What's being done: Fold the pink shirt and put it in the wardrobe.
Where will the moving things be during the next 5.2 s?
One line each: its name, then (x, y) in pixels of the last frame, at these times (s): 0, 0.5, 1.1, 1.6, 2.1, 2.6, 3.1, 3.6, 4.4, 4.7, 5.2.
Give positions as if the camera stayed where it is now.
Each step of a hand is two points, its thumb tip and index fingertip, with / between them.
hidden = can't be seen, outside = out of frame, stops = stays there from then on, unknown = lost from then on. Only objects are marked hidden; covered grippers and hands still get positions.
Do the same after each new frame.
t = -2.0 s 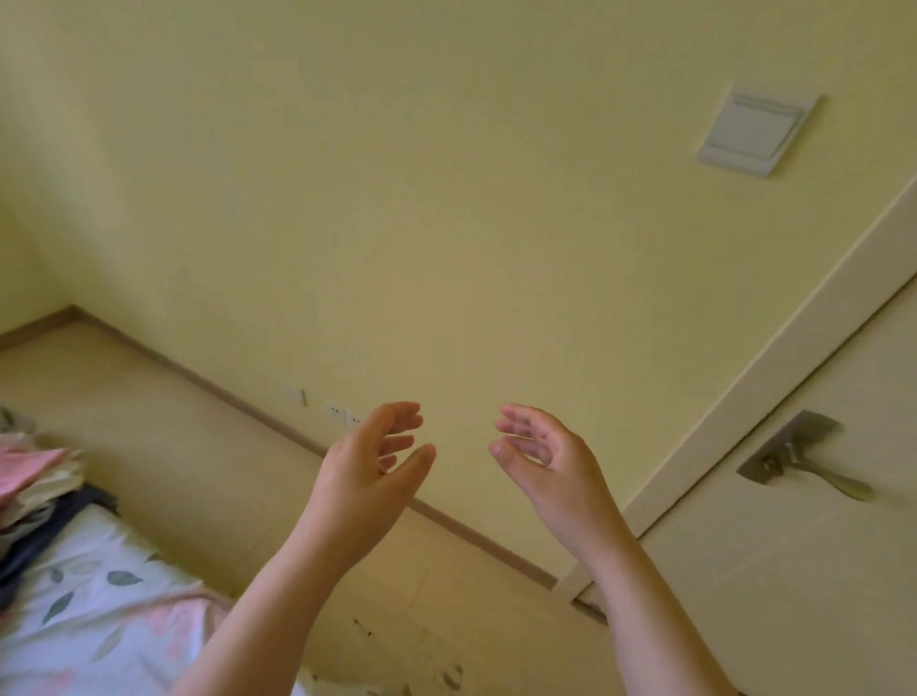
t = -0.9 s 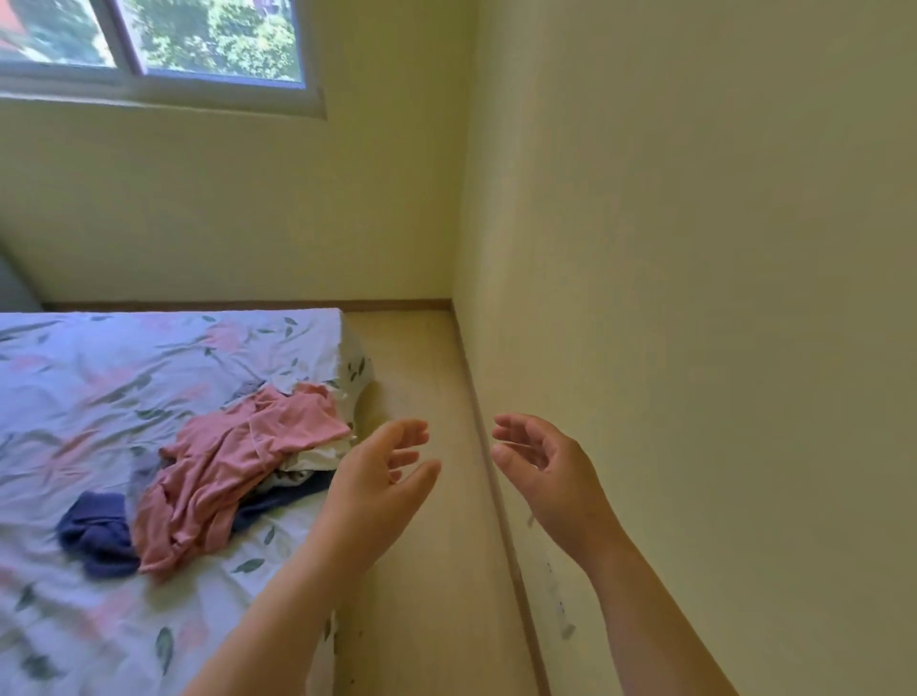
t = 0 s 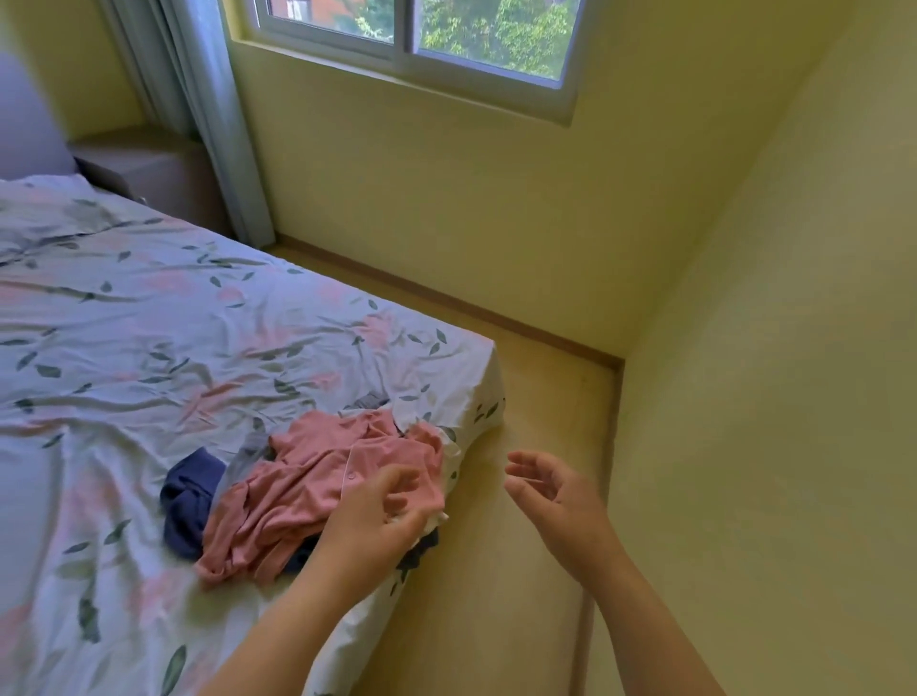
pink button-up shirt: (318, 484) (318, 484) (318, 484) (318, 484) (318, 484) (351, 477) (355, 469) (355, 458) (331, 460) (315, 400) (273, 306)
left hand: (432, 502)/(428, 470) (448, 400)/(440, 382) (365, 392)/(362, 375) (358, 410)/(344, 406) (331, 424)/(320, 426) (327, 439)/(319, 440) (331, 430)/(326, 432) (337, 407)/(345, 418) (278, 411)/(283, 417) (304, 345)/(291, 350) (188, 173)/(194, 188)
right hand: (504, 478)/(504, 455) (506, 353)/(498, 342) (424, 352)/(417, 350) (400, 372)/(394, 376) (375, 390)/(381, 396) (359, 417)/(363, 420) (366, 418)/(371, 416) (358, 401)/(350, 405) (355, 371)/(349, 371) (332, 342)/(324, 344) (289, 232)/(270, 223)

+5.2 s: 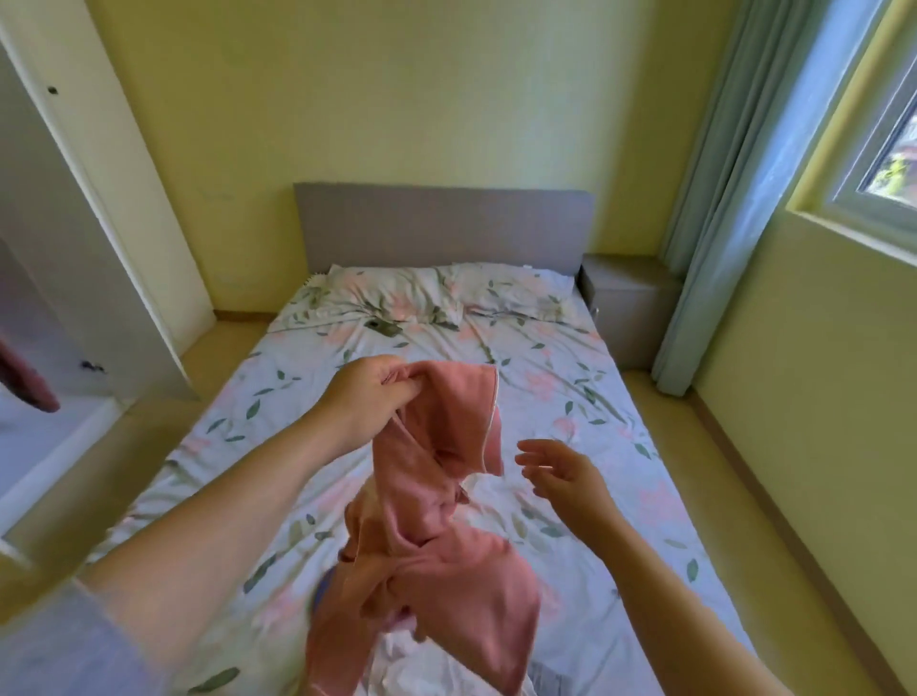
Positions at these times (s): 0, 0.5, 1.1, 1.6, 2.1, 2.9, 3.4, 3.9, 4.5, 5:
pink button-up shirt: (427, 538) (455, 430) (475, 442) (573, 467) outside outside (591, 678) (554, 663) (534, 693) outside
left hand: (423, 379)/(421, 393) (472, 178)/(481, 195) (456, 156)/(455, 187) (445, 243)/(427, 281) (473, 356)/(468, 388) (514, 630)/(482, 684) (504, 543)/(506, 548) (491, 549)/(485, 545) (444, 675)/(434, 675) outside
right hand: (530, 472)/(517, 449) (549, 390)/(544, 352) (597, 328)/(602, 359) (689, 269)/(693, 294) (913, 378)/outside outside (646, 556)/(661, 577) (607, 555)/(606, 545) (506, 606)/(498, 603) (480, 623)/(455, 609)

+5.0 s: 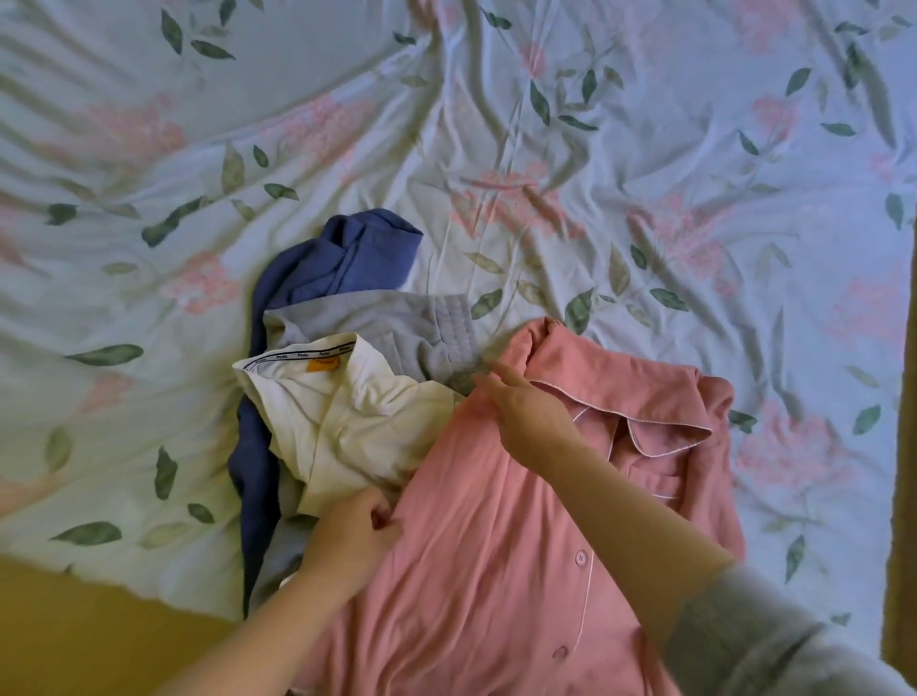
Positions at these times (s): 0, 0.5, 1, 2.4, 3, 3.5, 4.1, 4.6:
pink button-up shirt: (537, 560) (514, 556) (493, 500) (488, 555) (495, 584) (556, 578) (558, 508) (583, 478)
left hand: (401, 523)/(382, 529) (317, 451)/(296, 489) (275, 270)/(254, 287) (337, 673)/(318, 687) (335, 676)/(339, 683) (536, 517)/(533, 517) (554, 359)/(533, 377) (594, 288)/(599, 292)
right hand: (510, 409)/(475, 374) (487, 360)/(482, 359) (466, 295)/(466, 299) (402, 414)/(411, 425) (470, 501)/(463, 483) (682, 530)/(667, 511) (691, 403)/(686, 436) (723, 345)/(703, 345)

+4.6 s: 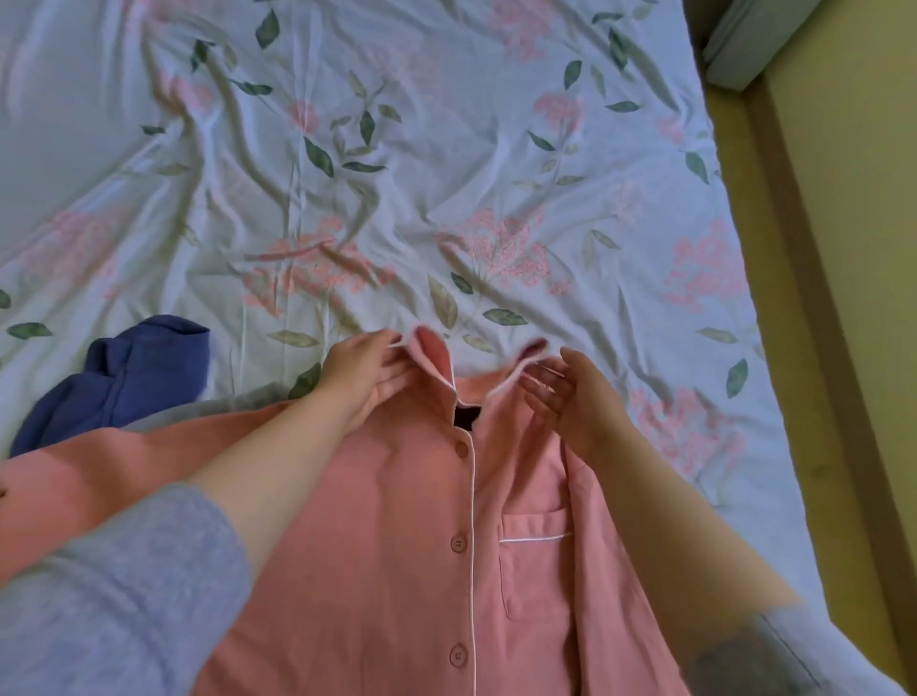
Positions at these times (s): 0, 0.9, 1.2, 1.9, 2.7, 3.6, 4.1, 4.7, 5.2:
pink button-up shirt: (430, 567) (431, 549) (426, 551) (430, 547) (438, 569) (457, 566) (511, 574) (548, 543) (588, 528)
left hand: (398, 338)/(408, 340) (429, 354)/(373, 405) (419, 402)/(407, 397) (418, 376)/(420, 395) (558, 441)/(562, 417) (582, 478)/(561, 404) (633, 491)/(559, 403) (664, 483)/(651, 417) (671, 427)/(657, 420)
right hand: (554, 356)/(536, 361) (476, 364)/(477, 323) (493, 395)/(479, 364) (519, 389)/(508, 391) (599, 505)/(613, 513) (714, 572)/(735, 613) (795, 471)/(819, 497) (788, 555)/(784, 559) (871, 495)/(896, 508)

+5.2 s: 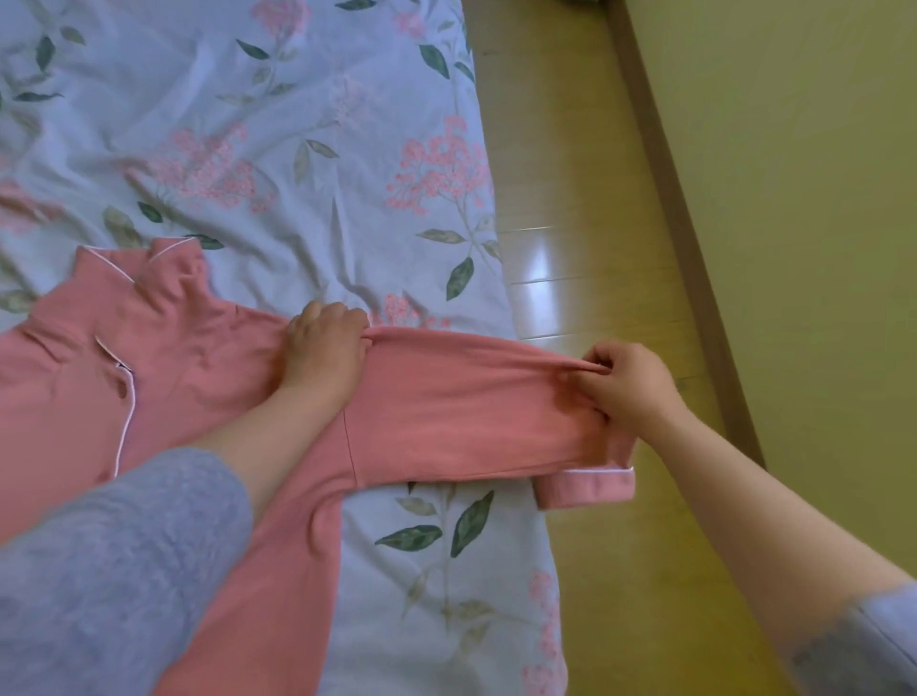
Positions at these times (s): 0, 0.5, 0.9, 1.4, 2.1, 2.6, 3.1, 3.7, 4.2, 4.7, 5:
pink button-up shirt: (165, 438) (154, 474) (175, 460) (228, 436) (237, 447) (195, 461) (6, 535) outside outside (25, 568) (7, 565)
left hand: (362, 333)/(353, 329) (443, 429)/(434, 370) (456, 454)/(441, 366) (478, 432)/(438, 367) (493, 479)/(464, 371) (484, 491)/(457, 363) (375, 450)/(357, 414) outside outside outside outside
right hand: (564, 376)/(585, 385) (548, 375)/(575, 399) (608, 424)/(628, 440) (684, 466)/(695, 473) (759, 398)/(755, 409) (803, 365)/(786, 372) (687, 262)/(661, 273) outside outside (139, 476)/(128, 458) (158, 460)/(151, 440)

